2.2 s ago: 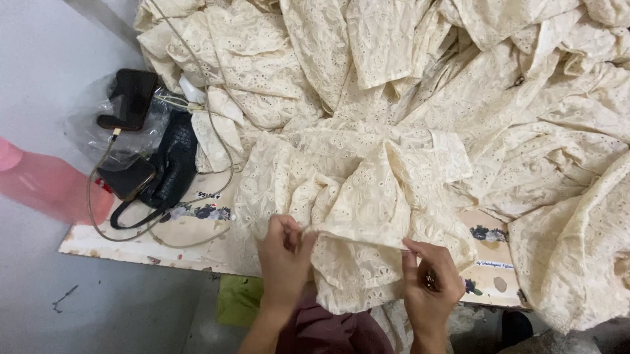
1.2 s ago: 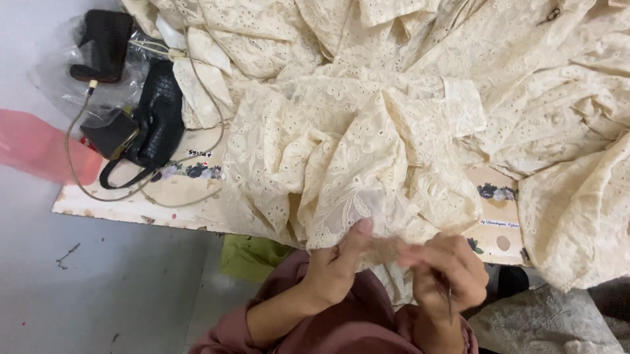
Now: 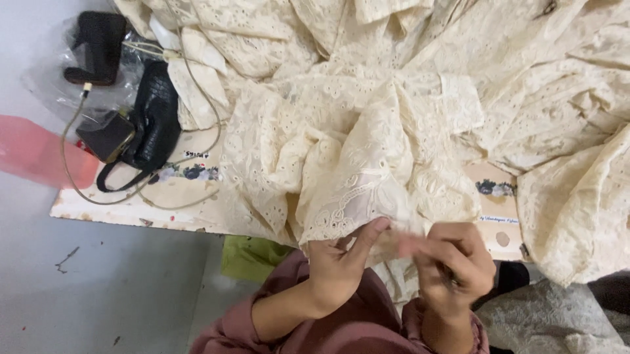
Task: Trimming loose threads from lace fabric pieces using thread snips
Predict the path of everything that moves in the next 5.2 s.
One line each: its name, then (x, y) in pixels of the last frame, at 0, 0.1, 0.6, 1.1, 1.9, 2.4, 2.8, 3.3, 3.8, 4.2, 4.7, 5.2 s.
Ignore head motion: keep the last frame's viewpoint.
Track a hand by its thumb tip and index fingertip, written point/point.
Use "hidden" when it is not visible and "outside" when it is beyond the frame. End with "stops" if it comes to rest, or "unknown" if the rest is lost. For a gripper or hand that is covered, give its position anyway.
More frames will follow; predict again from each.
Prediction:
cream lace garment: (352, 159) (352, 160) (351, 164) (349, 161) (342, 167) (352, 164) (351, 160) (348, 161) (347, 160) (343, 160) (346, 166) (350, 163)
black thread snips with orange handle: (453, 282) (487, 308) (446, 226) (425, 218) (437, 255) (439, 207) (486, 271) (415, 203) (419, 252) (422, 290) (459, 213) (446, 220)
left hand: (381, 229)/(372, 253) (379, 226)/(378, 223) (391, 226)/(372, 250) (384, 224)/(387, 224) (363, 181)/(364, 202) (375, 185)/(380, 193) (360, 198)/(365, 192) (365, 204)/(390, 208) (354, 203)/(404, 228) (353, 224)/(384, 210) (350, 214)/(343, 174) (388, 213)/(378, 190)
right hand: (404, 242)/(418, 248) (430, 268)/(440, 283) (437, 225)/(456, 220) (413, 224)/(418, 213) (394, 247)/(400, 237) (409, 208)/(413, 182) (466, 238)/(472, 226) (407, 211)/(424, 197) (398, 221)/(391, 222) (387, 247)/(388, 259) (425, 194)/(412, 202) (406, 204)/(418, 186)

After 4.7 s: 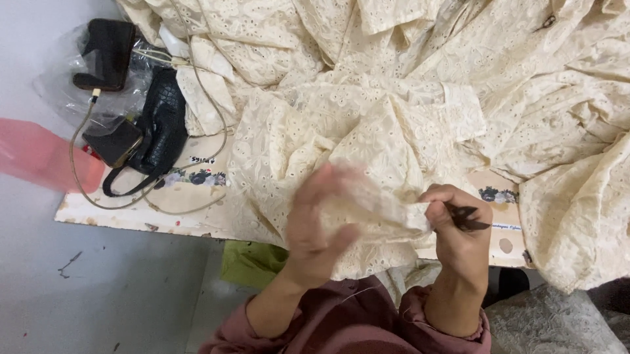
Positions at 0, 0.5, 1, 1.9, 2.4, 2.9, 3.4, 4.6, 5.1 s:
black thread snips with orange handle: (467, 219) (454, 227) (464, 230) (521, 285) (452, 214) (538, 215) (490, 207) (511, 238) (545, 227)
left hand: (361, 220)/(355, 180) (398, 219)/(388, 196) (387, 219)/(374, 201) (396, 221)/(385, 199) (391, 222)/(390, 201) (354, 187)/(340, 198) (322, 166)/(340, 171) (341, 203)/(339, 177) (336, 182)/(340, 210)
right hand: (433, 201)/(419, 208) (414, 211)/(426, 193) (440, 265)/(449, 224) (474, 250)/(458, 267) (410, 206)/(416, 207) (486, 207)/(483, 201) (496, 193)/(483, 202) (474, 232)/(480, 217) (519, 201)/(496, 207)

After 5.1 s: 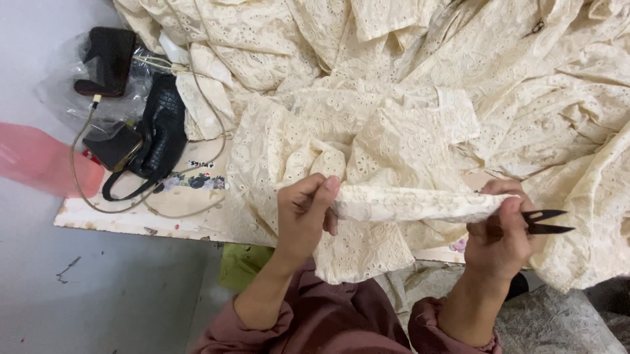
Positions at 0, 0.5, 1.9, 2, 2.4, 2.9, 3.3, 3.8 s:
cream lace garment: (359, 177) (365, 174) (351, 168) (350, 170) (347, 163) stops
black thread snips with orange handle: (534, 222) (568, 213) (436, 209) (439, 218) (430, 202) (448, 227) (482, 239) (461, 248)
left hand: (332, 181)/(337, 208) (341, 188)/(311, 169) (307, 153)/(290, 129) (307, 154)/(288, 132) (370, 220)/(337, 175) (371, 206)/(330, 171) (323, 198)/(326, 189) (303, 179)/(343, 185)
right hand: (509, 198)/(488, 204) (547, 184)/(541, 190) (421, 207)/(407, 191) (434, 219)/(423, 210) (403, 203)/(407, 179) (409, 204)/(415, 202) (445, 197)/(442, 215) (428, 201)/(430, 226)

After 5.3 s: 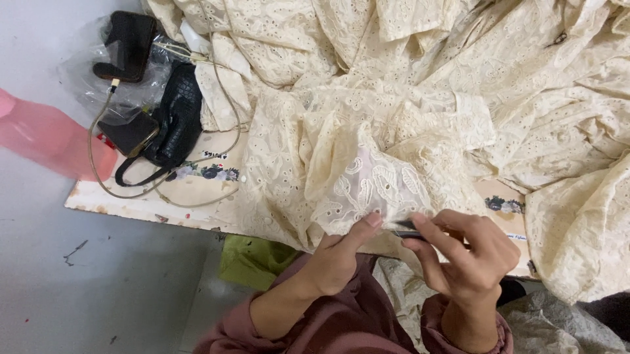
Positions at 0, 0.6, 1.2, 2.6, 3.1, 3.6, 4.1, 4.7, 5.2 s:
cream lace garment: (364, 165) (363, 165) (365, 173) (364, 170) (367, 174) (367, 172) (371, 180) stops
black thread snips with orange handle: (411, 230) (440, 240) (454, 230) (424, 227) (436, 233) (448, 240) (512, 238) (514, 229) (520, 243)
left hand: (375, 218)/(382, 212) (375, 219)/(391, 222) (403, 237)/(399, 213) (402, 231)/(405, 210) (394, 230)/(399, 202) (384, 209)/(399, 200) (339, 211)/(337, 227) (334, 194)/(350, 194) (368, 191)/(362, 185)
right hand: (406, 235)/(420, 215) (415, 217)/(419, 214) (421, 213)/(420, 209) (415, 234)/(426, 225) (453, 297)/(454, 288) (417, 231)/(440, 200) (514, 214)/(499, 212) (488, 232)/(497, 236) (484, 251)/(499, 242)

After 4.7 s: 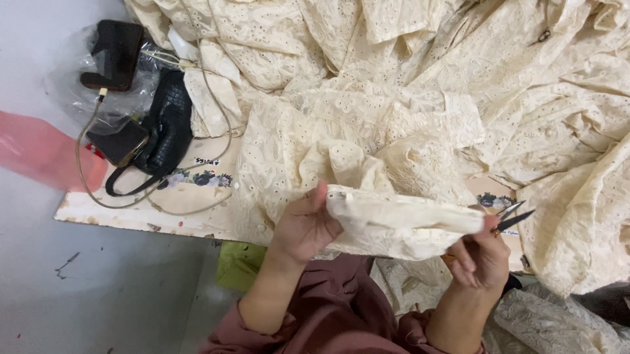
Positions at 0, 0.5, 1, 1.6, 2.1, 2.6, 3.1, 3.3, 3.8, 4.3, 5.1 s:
cream lace garment: (362, 177) (364, 176) (363, 175) (354, 170) (357, 171) (359, 179) (352, 179) (352, 179) (359, 175) (344, 185) (362, 160)
black thread snips with orange handle: (504, 223) (511, 236) (464, 241) (487, 223) (445, 241) (516, 221) (480, 212) (468, 209) (536, 232) (419, 186) (455, 146)
left hand: (326, 194)/(342, 194) (359, 191)/(354, 184) (314, 181)/(325, 169) (389, 223)/(331, 160) (365, 208)/(305, 158) (343, 195)/(334, 199) (346, 189)/(342, 165) (342, 191)/(329, 147) (341, 137)/(330, 94) (369, 219)/(359, 214) (373, 131)/(371, 86)
right hand: (479, 227)/(488, 231) (477, 246)/(491, 236) (475, 223)/(464, 226) (459, 200)/(463, 190) (413, 220)/(451, 212) (480, 196)/(475, 203) (396, 184)/(419, 151) (424, 194)/(439, 191) (510, 211)/(500, 198) (399, 188)/(392, 177) (432, 159)/(429, 101)

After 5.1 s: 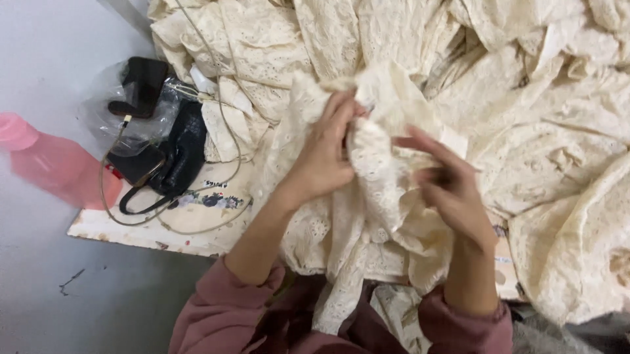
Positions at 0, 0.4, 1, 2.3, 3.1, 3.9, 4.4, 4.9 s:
cream lace garment: (359, 187) (386, 185) (380, 202) (356, 205) (356, 212) (354, 214) (355, 209) (354, 209)
black thread snips with orange handle: (441, 178) (475, 133) (504, 152) (432, 244) (424, 251) (487, 304) (424, 257) (421, 255)
left hand: (369, 163)/(367, 125) (401, 108)/(431, 67) (339, 92)/(310, 111) (393, 246)/(391, 258) (393, 250)/(400, 251) (392, 260)/(387, 275) (390, 262)/(385, 274) (392, 264)/(389, 268)
right hand: (421, 189)/(417, 139) (429, 137)/(433, 129) (459, 159)/(473, 148) (419, 229)/(404, 212) (419, 252)/(423, 248) (441, 285)/(444, 298) (424, 267)/(419, 252) (415, 259)/(422, 247)

